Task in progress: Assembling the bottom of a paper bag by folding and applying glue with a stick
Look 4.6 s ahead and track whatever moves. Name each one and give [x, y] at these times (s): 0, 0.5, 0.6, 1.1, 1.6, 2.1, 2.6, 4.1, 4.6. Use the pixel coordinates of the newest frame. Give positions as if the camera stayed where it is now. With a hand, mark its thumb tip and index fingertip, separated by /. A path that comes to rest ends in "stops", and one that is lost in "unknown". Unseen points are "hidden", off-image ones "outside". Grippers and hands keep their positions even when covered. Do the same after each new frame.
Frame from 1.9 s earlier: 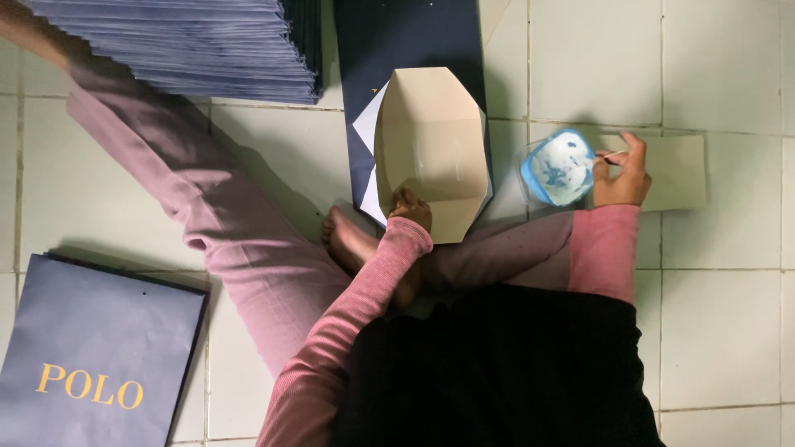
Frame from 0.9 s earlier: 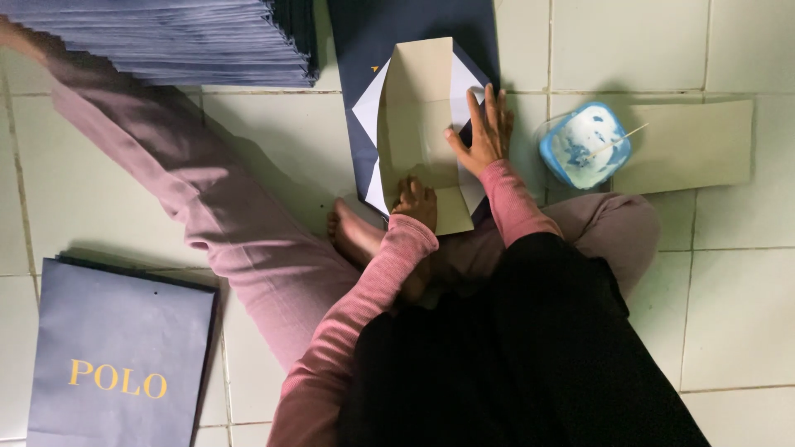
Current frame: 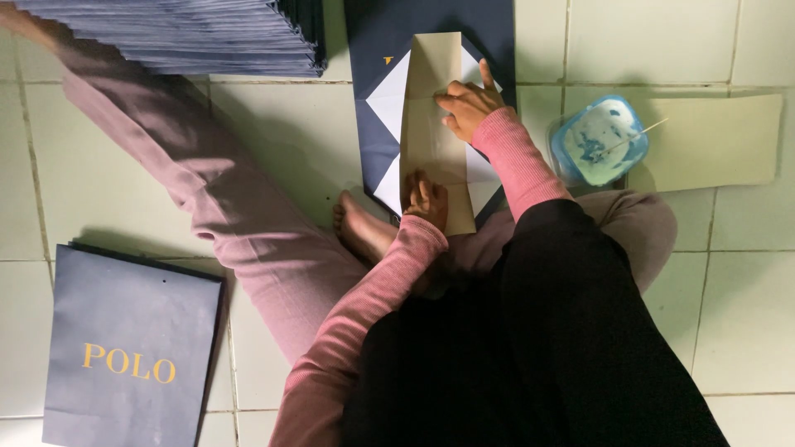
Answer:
navy paper bag with open folded bottom: [432, 97] [433, 98] [432, 98] [433, 95] [432, 96] [437, 89] [455, 97] stops
thin wooden glue stick: [641, 133] [641, 133] [641, 133] [641, 133] [641, 133] [641, 133] [639, 123] [637, 113] [431, 106]
left hand: [431, 192]/[433, 186] [431, 194]/[433, 187] [430, 191]/[432, 190] [435, 198]/[436, 191] [392, 172]/[386, 138] [398, 180]/[393, 143] [407, 183]/[407, 143] [393, 156]/[393, 146] [396, 159]/[373, 104]
right hand: [446, 119]/[437, 100] [456, 116]/[436, 96] [461, 113]/[440, 87] [477, 120]/[470, 97] [467, 131]/[473, 87] [565, 109]/[581, 65] [636, 113]/[640, 112] [670, 116]/[670, 107] [449, 116]/[441, 103]

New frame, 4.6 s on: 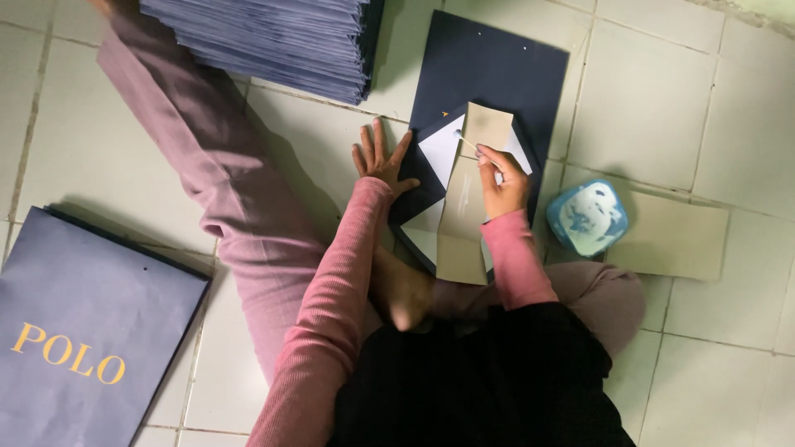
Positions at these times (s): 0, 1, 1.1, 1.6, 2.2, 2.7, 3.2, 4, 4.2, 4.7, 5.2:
thin wooden glue stick: [472, 145] [436, 139] [454, 124] [423, 146] [426, 145] [465, 116] [454, 123] [466, 121] [449, 134] [473, 117] [459, 123]
right hand: [482, 158]/[480, 146] [449, 153]/[439, 142] [470, 139]/[461, 130] [436, 160]/[424, 149] [437, 161]/[426, 150] [477, 130]/[468, 121] [468, 135]/[457, 125] [481, 134]/[471, 124] [460, 149]/[449, 139] [486, 132]/[475, 122] [473, 136]/[462, 126]

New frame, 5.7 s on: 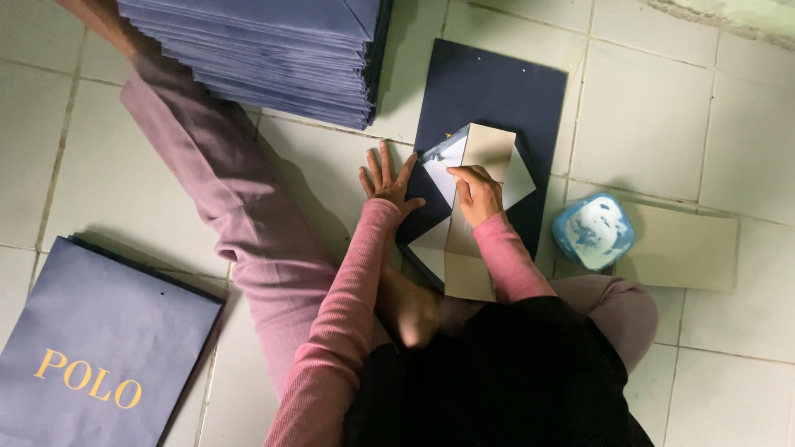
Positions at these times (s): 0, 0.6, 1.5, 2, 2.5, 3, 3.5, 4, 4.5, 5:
thin wooden glue stick: [447, 165] [639, 224] [607, 219] [628, 218] [499, 158] [502, 151] [516, 152] [487, 146] [468, 144] [541, 150]
right hand: [460, 178]/[446, 169] [656, 223]/[653, 220] [614, 224]/[609, 218] [645, 225]/[641, 217] [505, 176]/[500, 160] [500, 172]/[498, 155] [519, 175]/[519, 157] [489, 169]/[486, 148] [464, 170]/[461, 149] [546, 171]/[548, 158]

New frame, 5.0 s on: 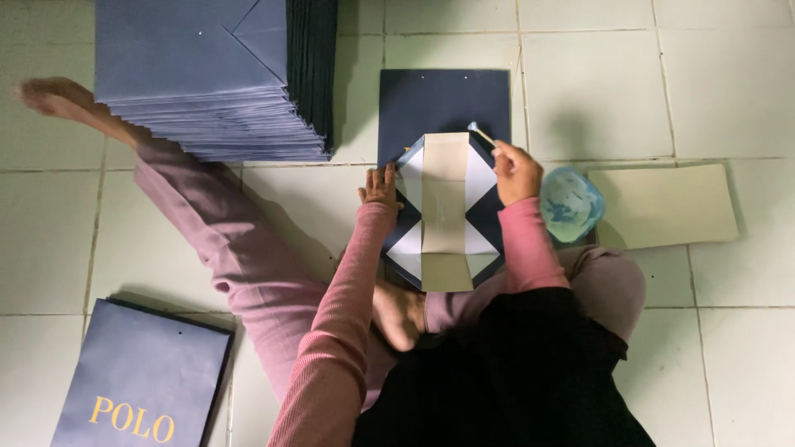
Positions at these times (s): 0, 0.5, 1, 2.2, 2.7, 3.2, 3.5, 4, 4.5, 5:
thin wooden glue stick: [486, 137] [601, 178] [551, 195] [464, 151] [464, 147] [433, 147] [460, 144] [451, 142] [420, 149] [460, 145]
right hand: [497, 154]/[494, 142] [616, 183]/[618, 178] [560, 192]/[554, 188] [480, 164]/[475, 149] [470, 159]/[464, 146] [442, 166]/[435, 150] [462, 162]/[458, 147] [458, 162]/[452, 145] [425, 171]/[417, 155] [463, 163]/[457, 147]

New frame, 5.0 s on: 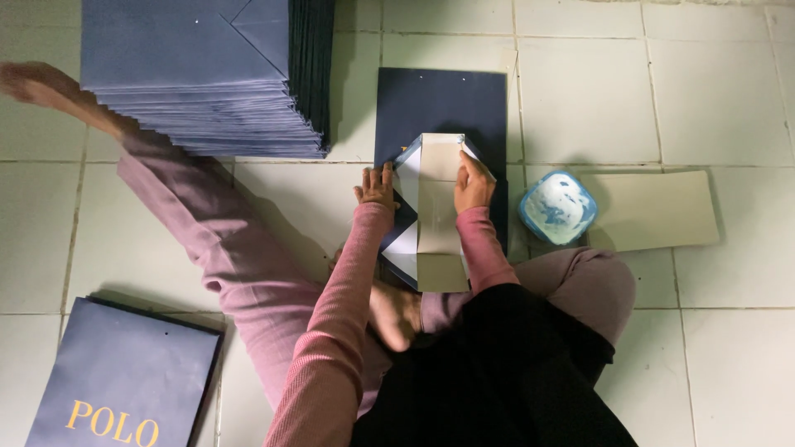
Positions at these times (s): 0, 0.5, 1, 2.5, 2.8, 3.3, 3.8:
thin wooden glue stick: [462, 147] [455, 144] [427, 151] [567, 216] [583, 210] [577, 208] [503, 154]
right hand: [464, 164]/[459, 148] [464, 163]/[458, 149] [431, 171]/[426, 156] [568, 213]/[567, 219] [590, 197]/[587, 207] [584, 197]/[581, 203] [515, 140]/[512, 144]

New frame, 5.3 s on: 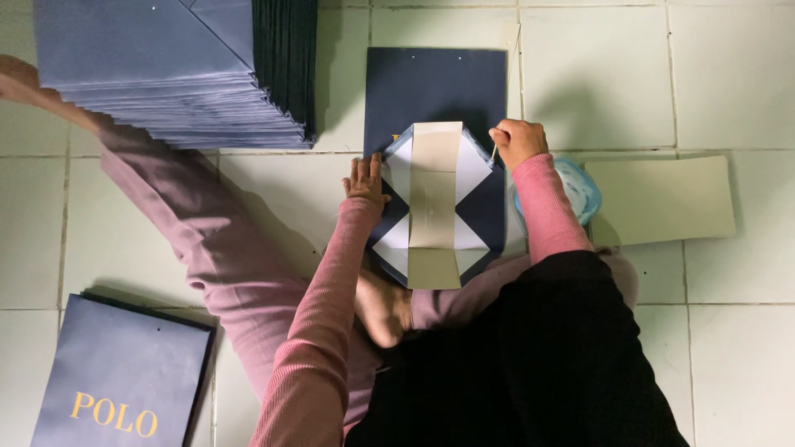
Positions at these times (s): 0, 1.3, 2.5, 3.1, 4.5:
thin wooden glue stick: [494, 151] [471, 122] [499, 158] [486, 142] [467, 113]
right hand: [494, 131]/[496, 137] [476, 103]/[477, 110] [501, 138]/[505, 144] [487, 124]/[488, 129] [470, 99]/[469, 106]

